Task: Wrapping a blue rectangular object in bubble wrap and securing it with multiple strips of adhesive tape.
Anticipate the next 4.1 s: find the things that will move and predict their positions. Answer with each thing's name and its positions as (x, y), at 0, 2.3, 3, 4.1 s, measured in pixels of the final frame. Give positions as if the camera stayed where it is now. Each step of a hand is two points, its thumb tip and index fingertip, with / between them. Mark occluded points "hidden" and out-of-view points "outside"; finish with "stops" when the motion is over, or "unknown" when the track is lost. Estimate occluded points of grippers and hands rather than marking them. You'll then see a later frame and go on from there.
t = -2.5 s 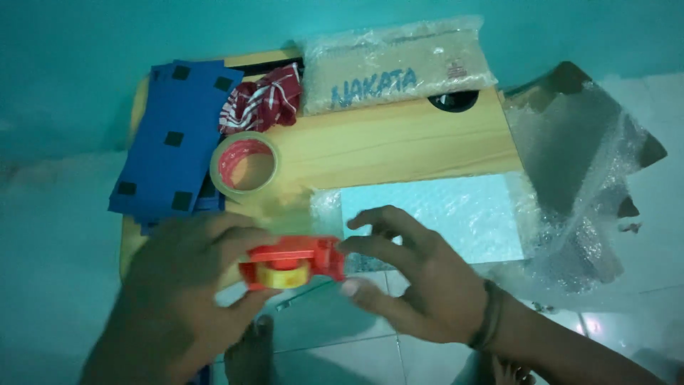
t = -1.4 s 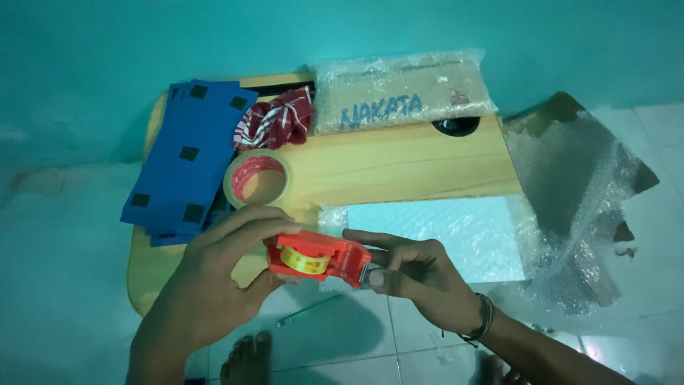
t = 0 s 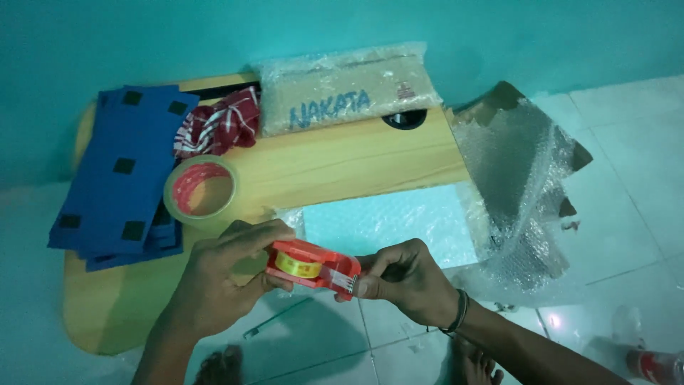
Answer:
red tape dispenser: (312, 268) (251, 252) stops
clear tape strip: (342, 281) (486, 299) (464, 258) (457, 260)
left hand: (287, 287)/(290, 230) (418, 353)/(419, 303) (461, 272)/(474, 231) (451, 279)/(465, 244)
right hand: (359, 293)/(366, 291) (495, 306)/(518, 251) (478, 265)/(498, 222) (462, 263)/(491, 230)

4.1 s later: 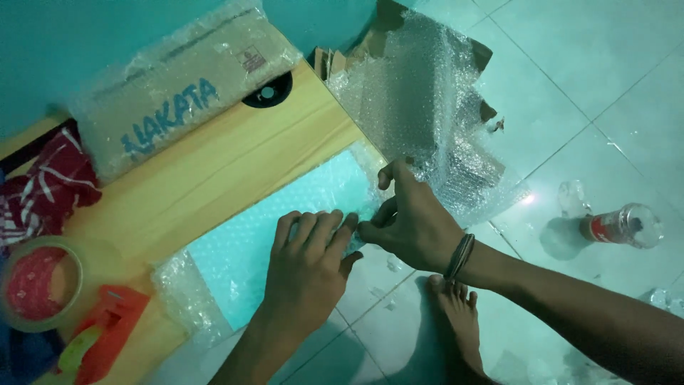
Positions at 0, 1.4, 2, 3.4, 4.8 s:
clear tape strip: (357, 233) (341, 236) (339, 229) hidden hidden
left hand: (356, 256)/(354, 215) (333, 254)/(335, 213) (325, 239)/(330, 219) (327, 240)/(333, 241) (310, 294)/(297, 257)
right hand: (365, 233)/(382, 187) (353, 237)/(351, 226) (350, 235)/(342, 207) (385, 198)/(381, 199) (381, 337)/(379, 334)

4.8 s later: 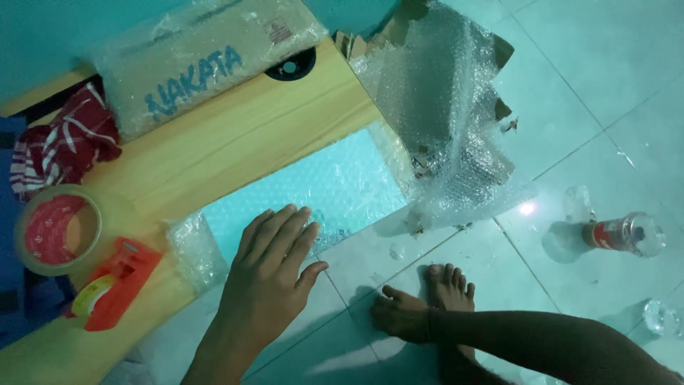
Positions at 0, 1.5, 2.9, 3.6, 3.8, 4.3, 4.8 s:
red tape dispenser: (115, 284) (115, 284) (175, 284) (192, 295) (197, 297) (208, 298) (186, 292)
clear tape strip: hidden hidden (210, 273) (219, 288) (223, 288) (228, 292) (228, 276)
left hand: (324, 266)/(315, 229) (111, 315)/(76, 291) (133, 342)/(107, 299) (136, 357)/(110, 304) (139, 358)/(119, 301) (146, 369)/(128, 303) (136, 355)/(98, 302)
right hand: (380, 320)/(378, 317) (280, 270)/(283, 254) (226, 281)/(242, 282) (240, 286)/(249, 282) (240, 289)/(260, 287) (239, 291)/(259, 290) (251, 272)/(275, 263)

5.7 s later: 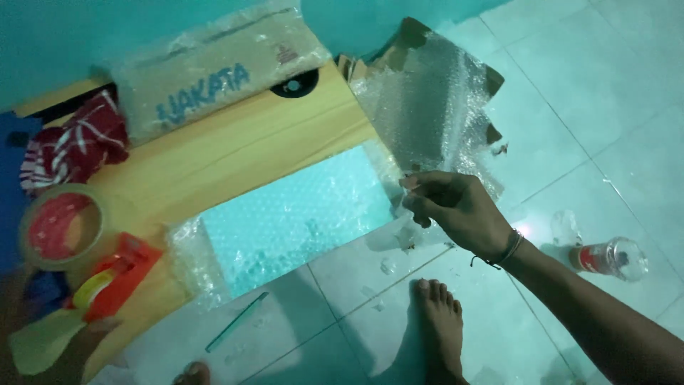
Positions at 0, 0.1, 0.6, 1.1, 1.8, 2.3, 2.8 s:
clear tape strip: (400, 201) (399, 198) (394, 225) (400, 210) (405, 206) (406, 204) hidden
left hand: (178, 317)/(147, 269) (204, 304)/(179, 255) (377, 226)/(371, 204) (399, 216)/(392, 183) (399, 220)/(389, 179) (400, 221)/(391, 184) (358, 183)/(347, 135)
right hand: (416, 202)/(405, 189) (418, 201)/(405, 187) (417, 212)/(422, 170) (415, 214)/(436, 170) (411, 211)/(406, 208) (417, 202)/(411, 207) (418, 194)/(417, 192)

